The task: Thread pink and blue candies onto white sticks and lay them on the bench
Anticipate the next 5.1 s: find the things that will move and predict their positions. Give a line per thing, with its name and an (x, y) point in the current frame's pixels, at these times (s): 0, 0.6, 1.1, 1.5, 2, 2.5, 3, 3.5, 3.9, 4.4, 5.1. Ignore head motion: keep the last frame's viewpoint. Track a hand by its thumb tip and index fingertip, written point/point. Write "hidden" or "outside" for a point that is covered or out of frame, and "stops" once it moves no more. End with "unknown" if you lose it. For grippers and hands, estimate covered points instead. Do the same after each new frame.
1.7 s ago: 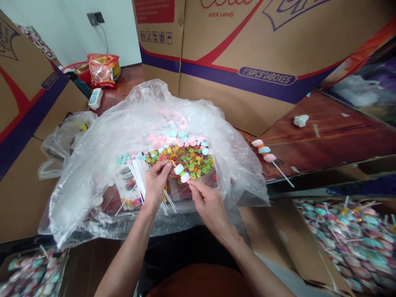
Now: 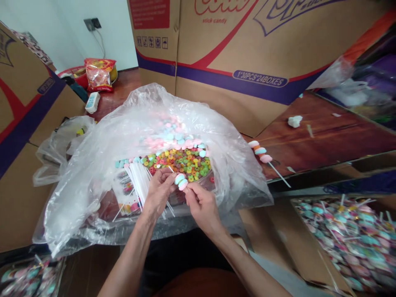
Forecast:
white stick threaded with candies: (182, 183) (195, 176) (195, 176) (195, 176) (193, 177) (187, 181) (186, 182) (185, 183) (183, 182) (187, 183) hidden
blue and pink marshmallow candy: hidden hidden hidden hidden (178, 158) (171, 164) (170, 165) (173, 167) (174, 170) (177, 172) hidden
orange gummy ring: (176, 176) (189, 166) (187, 167) (187, 167) (185, 168) (179, 173) (178, 174) (178, 174) (179, 175) (180, 176) hidden
left hand: (176, 173)/(171, 171) (177, 148)/(180, 144) (180, 142)/(181, 142) (181, 142)/(187, 137) (180, 159)/(178, 154) (175, 166)/(170, 161) (174, 168)/(171, 160) (172, 169)/(174, 164) (174, 170)/(177, 166) (168, 172)/(169, 162) (142, 177)/(144, 177)
right hand: (187, 188)/(183, 195) (200, 184)/(198, 193) (201, 183)/(198, 193) (200, 184)/(197, 192) (197, 185)/(196, 193) (192, 189)/(190, 196) (193, 190)/(190, 197) (191, 189)/(188, 197) (187, 187)/(185, 195) (197, 192)/(196, 205) unknown

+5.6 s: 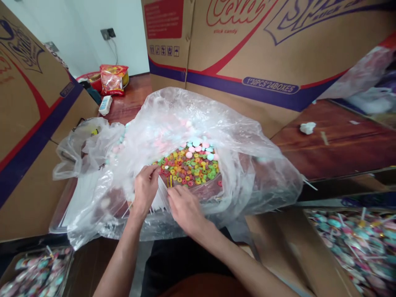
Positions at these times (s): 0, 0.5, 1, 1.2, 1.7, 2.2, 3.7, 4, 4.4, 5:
white stick: hidden (165, 183) (188, 180) (191, 179) (192, 177) (193, 178) (184, 185) (182, 186) (197, 184) (193, 187)
pink and blue marshmallow candy: hidden hidden hidden hidden hidden hidden (175, 176) (176, 179) (196, 184) (192, 186)
left hand: (158, 169)/(161, 167) (166, 148)/(168, 148) (171, 151)/(172, 151) (172, 151)/(173, 149) (176, 146)/(177, 146) (180, 150)/(182, 145) (177, 179)/(177, 172) (176, 184)/(179, 175) (183, 179)/(186, 172) (182, 176)/(181, 172)
right hand: (174, 195)/(168, 197) (174, 194)/(168, 194) (194, 196)/(191, 196) (197, 195)/(193, 195) (198, 193)/(195, 193) (198, 193)/(196, 192) (189, 191)/(181, 192) (184, 189)/(180, 195) (198, 188)/(199, 199) (197, 193)/(196, 203)

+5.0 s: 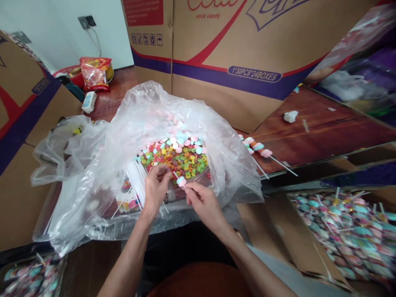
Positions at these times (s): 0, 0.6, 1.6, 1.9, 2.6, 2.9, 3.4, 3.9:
white stick: (182, 182) (180, 182) (187, 171) (194, 170) (193, 171) (193, 172) (184, 176) (179, 179)
pink and blue marshmallow candy: (181, 181) (179, 180) (188, 171) (194, 170) (193, 171) (193, 171) (184, 176) (179, 179)
pink and white marshmallow candy: hidden hidden hidden hidden (176, 144) (177, 147) (168, 159) (165, 163)
left hand: (171, 172)/(170, 168) (172, 175)/(173, 169) (182, 161)/(184, 164) (180, 150)/(180, 151) (174, 146)/(180, 141) (176, 150)/(181, 145) (173, 161)/(170, 156) (166, 165)/(166, 159)
right hand: (187, 188)/(185, 197) (185, 187)/(181, 192) (188, 174)/(190, 182) (195, 174)/(195, 181) (194, 175)/(193, 181) (194, 175)/(193, 181) (189, 182)/(186, 188) (184, 186)/(180, 189)

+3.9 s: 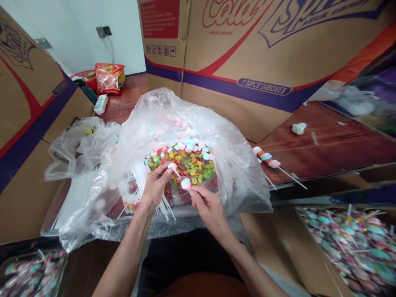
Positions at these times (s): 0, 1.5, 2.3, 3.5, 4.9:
white stick: (185, 183) (191, 180) (185, 183) (186, 185) (200, 175)
pink and blue marshmallow candy: (186, 184) (193, 182) (187, 186) (188, 186) (202, 178)
pink and white marshmallow candy: (172, 167) (186, 175) (179, 177) (179, 179) (195, 169)
red gummy ring: hidden hidden (172, 169) (174, 175) (193, 164)
left hand: (173, 169)/(173, 163) (167, 165)/(172, 159) (174, 170)/(171, 167) (174, 171)/(172, 167) (188, 150)/(189, 147)
right hand: (191, 191)/(186, 194) (196, 187)/(198, 199) (190, 190)/(192, 201) (193, 191)/(189, 198) (205, 183)/(202, 192)

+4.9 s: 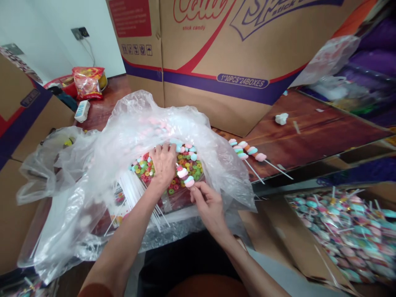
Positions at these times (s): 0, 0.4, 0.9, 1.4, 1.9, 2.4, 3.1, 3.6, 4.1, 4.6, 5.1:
white stick: (187, 179) (188, 180) (185, 181) (184, 181) (183, 181) (174, 191) (174, 190) (176, 189) (191, 188) (262, 154) (253, 156)
pink and blue marshmallow candy: (189, 181) (190, 182) (187, 183) (186, 183) (185, 184) (177, 193) (176, 192) (176, 190) (196, 192) (265, 157) (261, 157)
pink and white marshmallow candy: (182, 172) (183, 173) (180, 174) (180, 174) (179, 174) (170, 184) (170, 183) (173, 182) (184, 183) (256, 150) hidden
blue and white marshmallow candy: hidden (167, 165) (166, 172) (169, 171) (169, 177) (159, 175) (165, 176) (171, 177) (178, 176) (248, 144) hidden
red gummy ring: (179, 168) (180, 169) (177, 170) (177, 170) (176, 171) (166, 180) (167, 180) hidden hidden hidden hidden
left hand: (175, 153)/(176, 149) (165, 168)/(169, 164) (169, 179)/(170, 168) (170, 173)/(169, 169) (171, 180)/(171, 175) (162, 178)/(160, 172) (163, 176)/(165, 173) (168, 178)/(170, 174) (174, 183)/(172, 169) (146, 186)/(144, 183) (124, 189)/(130, 188)
right hand: (193, 187)/(190, 196) (193, 188)/(191, 197) (190, 189)/(189, 197) (190, 189)/(188, 196) (189, 189)/(188, 197) (182, 197)/(181, 205) (180, 195)/(182, 205) (179, 193)/(178, 202) (200, 198)/(195, 208) (270, 162)/(261, 163) (252, 174)/(250, 168)

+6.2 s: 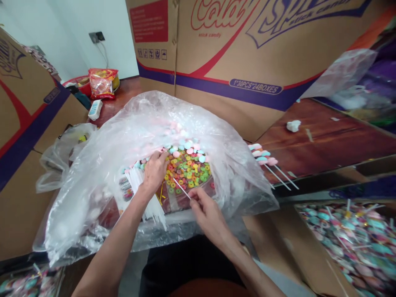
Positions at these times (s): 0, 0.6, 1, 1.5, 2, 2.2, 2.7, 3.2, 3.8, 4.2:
white stick: (182, 189) (193, 178) (193, 179) (194, 179) (194, 179) (195, 178) (184, 185) (183, 187) (191, 179) (192, 180)
blue and pink marshmallow candy: hidden hidden hidden (181, 168) (182, 168) (183, 170) (173, 171) (175, 177) (191, 178) (191, 180)
left hand: (165, 161)/(169, 155) (175, 154)/(179, 151) (182, 146)/(187, 144) (178, 163)/(181, 165) (181, 169)/(186, 163) (181, 171)/(186, 167) (178, 176)/(175, 168) (177, 179)/(177, 172) (178, 173)/(183, 165) (178, 166)/(181, 165)
right hand: (193, 199)/(188, 199) (195, 188)/(193, 194) (195, 188)/(194, 195) (195, 190)/(193, 195) (194, 190)/(193, 196) (196, 187)/(196, 197) (192, 195)/(185, 193) (188, 194)/(180, 192) (195, 184)/(192, 191) (195, 186)/(193, 195)

